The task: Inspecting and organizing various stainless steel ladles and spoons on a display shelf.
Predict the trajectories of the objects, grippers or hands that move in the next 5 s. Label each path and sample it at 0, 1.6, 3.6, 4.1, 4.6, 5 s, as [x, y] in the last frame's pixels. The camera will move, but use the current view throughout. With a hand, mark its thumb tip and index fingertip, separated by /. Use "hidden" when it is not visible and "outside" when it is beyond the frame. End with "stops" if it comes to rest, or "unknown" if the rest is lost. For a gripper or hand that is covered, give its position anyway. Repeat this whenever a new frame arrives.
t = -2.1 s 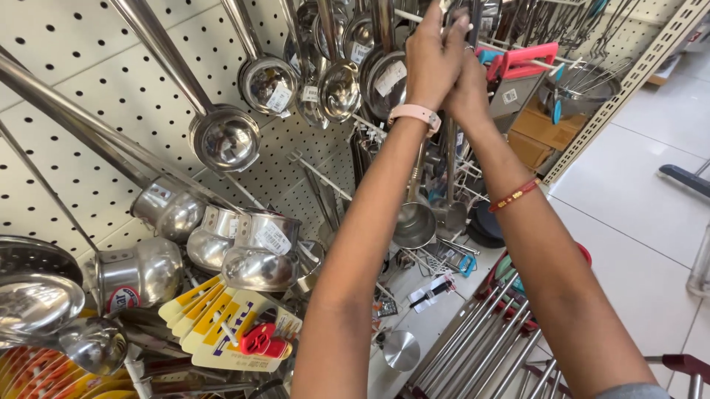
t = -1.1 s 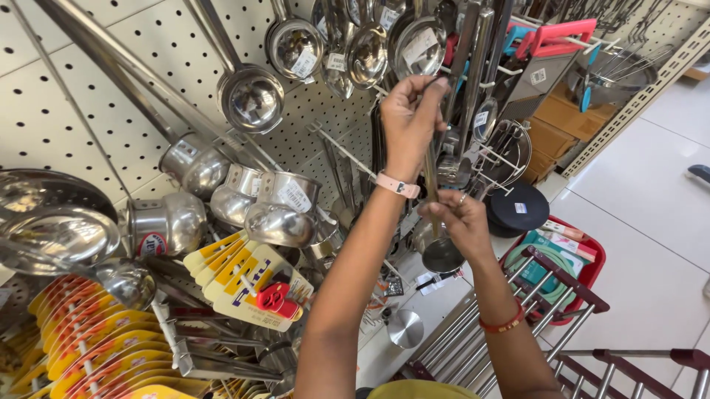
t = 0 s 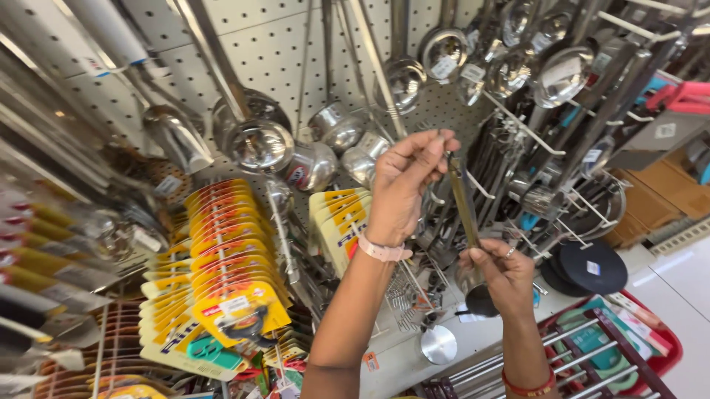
long-handled steel dipper with red sticker: [479, 295] [362, 333] hidden [386, 241] [390, 247] [393, 244]
left hand: [436, 146]/[447, 137] [370, 211]/[379, 224] unknown
right hand: [476, 252]/[473, 243] [410, 222]/[405, 215] unknown

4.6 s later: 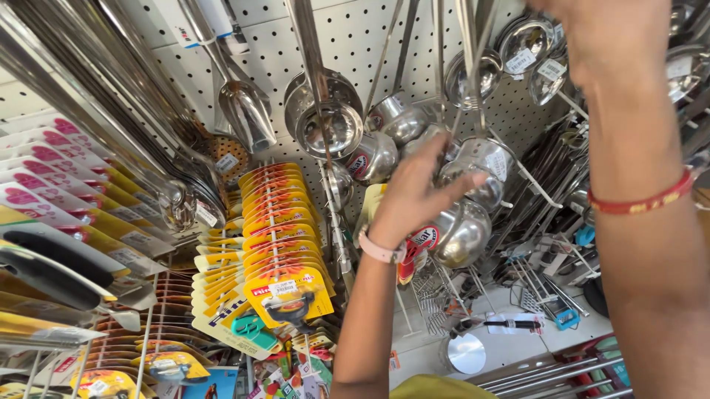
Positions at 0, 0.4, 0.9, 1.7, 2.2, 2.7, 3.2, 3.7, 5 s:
long-handled steel dipper with red sticker: [455, 233] [458, 227] [489, 255] [508, 243] [514, 237] [523, 234] [549, 218] [630, 207] [596, 214]
long-handled steel dipper with barcode label: [477, 172] [477, 170] [455, 178] [437, 196] [438, 200] [458, 200] stops
left hand: [484, 180]/[456, 132] [472, 238]/[446, 152] [477, 250]/[471, 190] [500, 257]/[488, 210] [490, 256]/[485, 234] [463, 267]/[451, 241] [465, 275]/[452, 246] [494, 272]/[483, 246] [553, 267]/[526, 243]
right hand: [524, 23]/[531, 11] [486, 164]/[481, 124] [476, 164]/[467, 152] [477, 176]/[456, 169] [515, 174]/[489, 174] [560, 250]/[538, 232] [514, 291]/[550, 227] [503, 283]/[563, 227] [582, 207]/[583, 201]

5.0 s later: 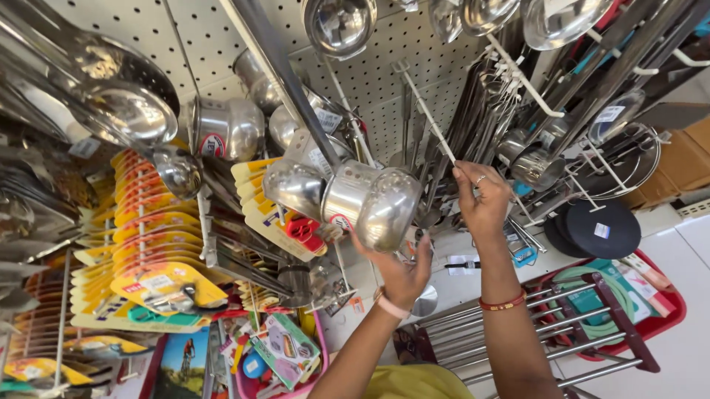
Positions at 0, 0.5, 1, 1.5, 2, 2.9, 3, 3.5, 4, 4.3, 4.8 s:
long-handled steel dipper with red sticker: [372, 205] [365, 225] stops
small steel measuring ladle: [416, 150] [416, 150] [416, 150] [416, 150] [416, 150] [424, 143] [424, 143] [425, 150] [431, 153] [442, 176] [443, 193]
left hand: [425, 237]/[392, 217] [463, 200]/[461, 157] [473, 183]/[465, 160] [465, 171]/[463, 161] [472, 173]/[469, 163] [469, 152]/[444, 121] [469, 153]/[445, 122] [469, 160]/[431, 121] [456, 165]/[428, 125] [460, 171]/[453, 137] [424, 141]/[410, 119]
right hand: [457, 169]/[458, 163] [464, 172]/[463, 161] [512, 150]/[515, 142] [537, 119]/[544, 114] [544, 122]/[550, 116] [546, 129]/[547, 122] stops

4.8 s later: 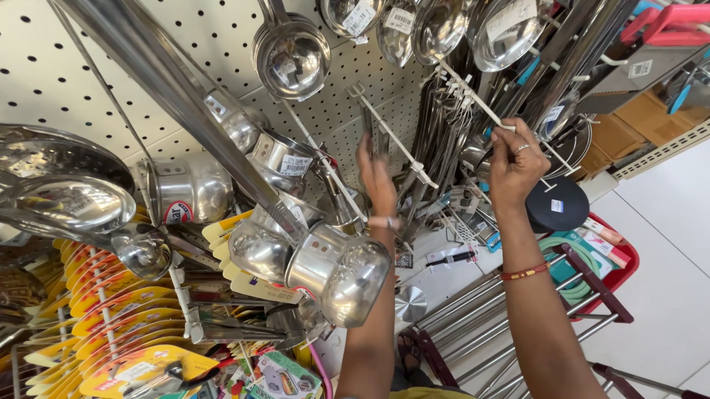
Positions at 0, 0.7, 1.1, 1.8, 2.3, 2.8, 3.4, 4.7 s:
small steel measuring ladle: [368, 133] [368, 133] [368, 133] [369, 159] [379, 181] [387, 187] [392, 183] [392, 183]
left hand: [384, 154]/[366, 133] [395, 143]/[401, 155] [394, 146]/[401, 153] [370, 113]/[380, 115] [388, 136]/[401, 139] [401, 148]/[387, 139] [427, 204]/[409, 186] [441, 185]/[443, 170]

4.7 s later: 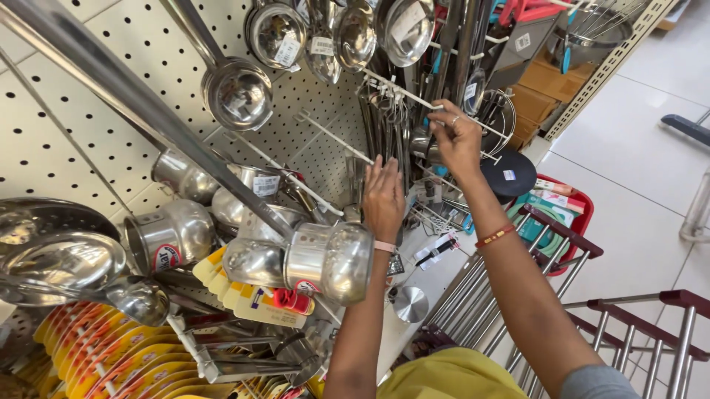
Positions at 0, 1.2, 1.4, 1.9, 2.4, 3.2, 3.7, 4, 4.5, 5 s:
left hand: [398, 173]/[396, 160] [402, 206]/[384, 184] [400, 182]/[384, 164] [402, 176]/[399, 170] [398, 179]/[395, 172] [398, 179]/[395, 173] [397, 178]/[393, 172] [395, 177]/[393, 171] [408, 157]/[402, 150] [423, 52]/[386, 38]
right hand: [434, 124]/[431, 116] [452, 161]/[454, 149] [450, 135]/[456, 111] [447, 101]/[446, 99] [441, 103]/[441, 104] [443, 104]/[441, 106] [441, 105]/[439, 107] [441, 106]/[439, 107] [437, 90]/[444, 66] [432, 47]/[430, 23]

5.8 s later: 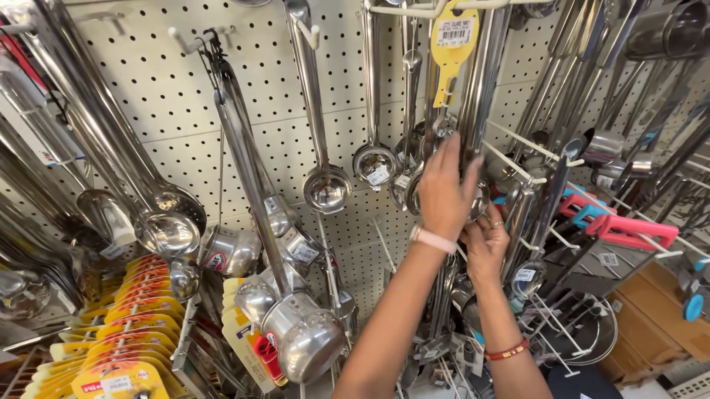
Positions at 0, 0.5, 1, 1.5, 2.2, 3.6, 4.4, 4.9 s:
large steel ladles with white label: [473, 199] [473, 207] [488, 220] [489, 226] [481, 216] [467, 224] [496, 245] [498, 241]
medium polished steel ladle: [415, 195] [415, 195] [415, 195] [415, 195] [406, 175] [408, 192] [418, 185] [419, 186]
left hand: [477, 159]/[455, 134] [494, 91]/[469, 64] [525, 106]/[492, 66] [518, 158]/[486, 120] [447, 132]/[425, 111] [483, 175]/[460, 137] [477, 169]/[460, 136] [481, 163]/[464, 135]
right hand: [468, 218]/[480, 196] [476, 224]/[490, 198] [495, 235]/[512, 210] [503, 236]/[510, 215] [495, 228]/[505, 207] [500, 222]/[522, 199] [513, 166]/[545, 133] [516, 161]/[548, 132]

